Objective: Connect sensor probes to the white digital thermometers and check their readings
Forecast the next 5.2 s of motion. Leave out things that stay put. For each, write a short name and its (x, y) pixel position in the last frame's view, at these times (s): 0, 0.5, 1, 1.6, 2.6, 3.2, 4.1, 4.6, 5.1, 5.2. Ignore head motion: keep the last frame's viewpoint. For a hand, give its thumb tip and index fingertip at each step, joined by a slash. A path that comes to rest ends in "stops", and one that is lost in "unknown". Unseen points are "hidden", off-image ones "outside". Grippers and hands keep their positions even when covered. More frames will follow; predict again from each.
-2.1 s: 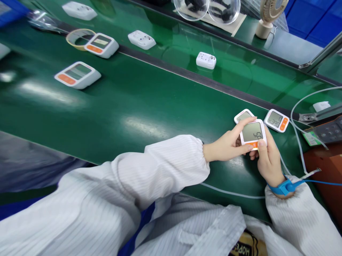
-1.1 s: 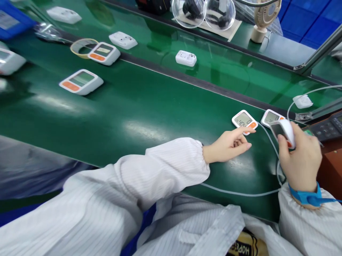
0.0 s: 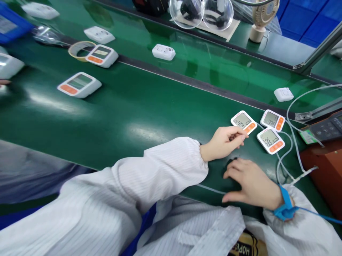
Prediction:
white digital thermometer with orange buttons: (79, 85) (79, 85) (79, 85) (151, 95) (246, 146) (246, 148) (246, 150) stops
thin grey probe tube: (218, 191) (227, 159) (239, 148) (256, 196) (248, 196) stops
left hand: (245, 138)/(248, 139) (238, 123)/(240, 125) (131, 85)/(111, 63) (164, 100)/(144, 83) (249, 141)/(256, 135) (250, 143)/(257, 135) (253, 144)/(258, 139) stops
right hand: (221, 203)/(225, 180) (237, 163)/(229, 161) (236, 163)/(228, 158) (244, 160)/(238, 158) (254, 152)/(251, 155) (254, 153)/(252, 155) (254, 153)/(252, 156) (253, 153)/(251, 156) stops

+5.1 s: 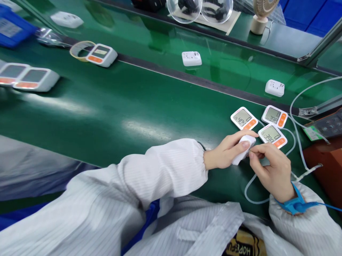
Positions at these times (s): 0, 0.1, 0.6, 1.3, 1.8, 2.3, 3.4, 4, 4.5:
white digital thermometer with orange buttons: (244, 149) (244, 149) (244, 148) (245, 148) (245, 146) (244, 147) (245, 145) (247, 140) (255, 138)
thin grey probe tube: (246, 196) (246, 196) (246, 196) (245, 196) (245, 199) (245, 198) (246, 198) (252, 191) (253, 188)
left hand: (251, 143)/(257, 138) (251, 144)/(257, 138) (251, 141)/(257, 137) (252, 146)/(257, 137) (251, 157)/(259, 135) (251, 148)/(257, 133) (252, 147)/(257, 128) (253, 137)/(252, 124) (256, 150)/(257, 121)
right hand: (253, 152)/(251, 156) (253, 152)/(250, 156) (252, 153)/(249, 157) (251, 153)/(251, 160) (250, 153)/(251, 160) (253, 154)/(252, 159) (251, 150)/(251, 154) (249, 152)/(263, 127) (257, 145)/(268, 125)

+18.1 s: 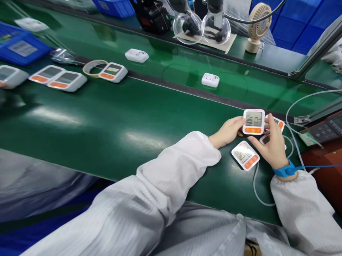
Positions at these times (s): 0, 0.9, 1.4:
white digital thermometer with orange buttons: (245, 155) (245, 155) (245, 147)
white digital thermometer with orange buttons: (253, 122) (241, 114) (239, 116)
left hand: (248, 120)/(250, 126) (244, 121)/(242, 114) (243, 118)/(239, 115)
right hand: (252, 134)/(267, 112) (246, 144)/(249, 136) (245, 146)/(249, 143)

